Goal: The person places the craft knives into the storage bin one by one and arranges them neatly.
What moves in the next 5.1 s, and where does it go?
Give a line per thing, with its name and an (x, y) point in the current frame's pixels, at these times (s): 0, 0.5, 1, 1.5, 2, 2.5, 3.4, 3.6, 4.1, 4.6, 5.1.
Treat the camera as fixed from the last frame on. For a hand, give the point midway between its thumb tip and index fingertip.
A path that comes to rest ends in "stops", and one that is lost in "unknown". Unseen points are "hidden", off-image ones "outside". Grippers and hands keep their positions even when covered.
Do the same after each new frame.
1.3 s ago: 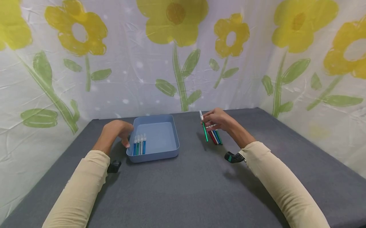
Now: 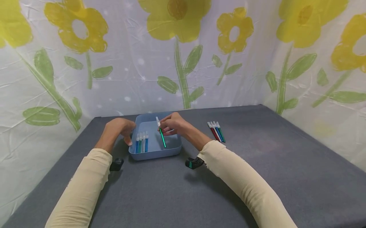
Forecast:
bright green craft knife: (161, 132) (152, 142) stops
right hand: (156, 125) (149, 136) (147, 138) (147, 137) (153, 130) (174, 122) (215, 121) (218, 123) (215, 127) (215, 130) (215, 125)

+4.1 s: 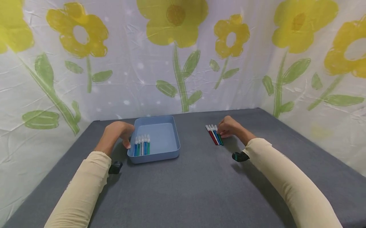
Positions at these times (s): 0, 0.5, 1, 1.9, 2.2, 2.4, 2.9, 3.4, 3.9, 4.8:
dark green craft knife: (219, 135) (219, 136) (220, 133) (213, 130) (202, 129) (192, 130) (170, 135) (153, 145) stops
right hand: (213, 130) (213, 133) (213, 128) (205, 123) (194, 123) (186, 124) (162, 129) (150, 138) (148, 140) (161, 126)

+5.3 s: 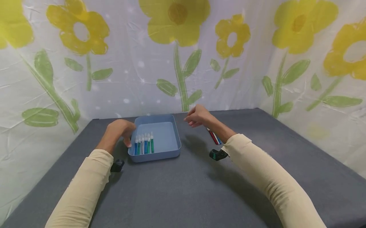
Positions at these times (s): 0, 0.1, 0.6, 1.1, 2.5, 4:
blue craft knife: (218, 137) (218, 137) (218, 137) (218, 137) (216, 134) (201, 125)
right hand: (183, 119) (189, 118) (211, 121) (214, 125) (210, 129) (194, 119)

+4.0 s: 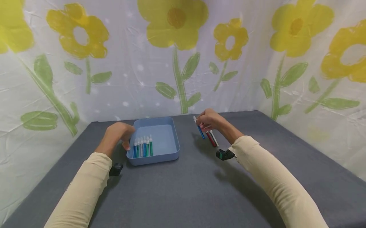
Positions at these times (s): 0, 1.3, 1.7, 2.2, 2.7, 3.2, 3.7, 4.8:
blue craft knife: (200, 128) (176, 133) (166, 137) (159, 146) (155, 147) stops
right hand: (193, 122) (170, 127) (160, 131) (153, 140) (152, 140) (152, 139) (163, 126) (210, 130)

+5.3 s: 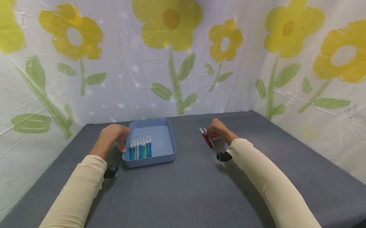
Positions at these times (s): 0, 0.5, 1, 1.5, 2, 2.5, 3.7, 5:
silver craft knife: (209, 137) (211, 137) (212, 134) (209, 132) (200, 130) (183, 131) (153, 147) (154, 147)
right hand: (204, 133) (206, 133) (208, 129) (205, 128) (195, 126) (177, 127) (149, 142) (149, 138)

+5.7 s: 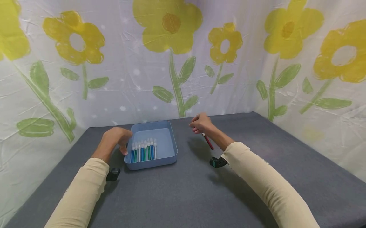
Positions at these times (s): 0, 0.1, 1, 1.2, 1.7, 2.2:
right hand: (187, 124) (193, 125) (201, 135) (200, 136) (202, 134) (202, 130)

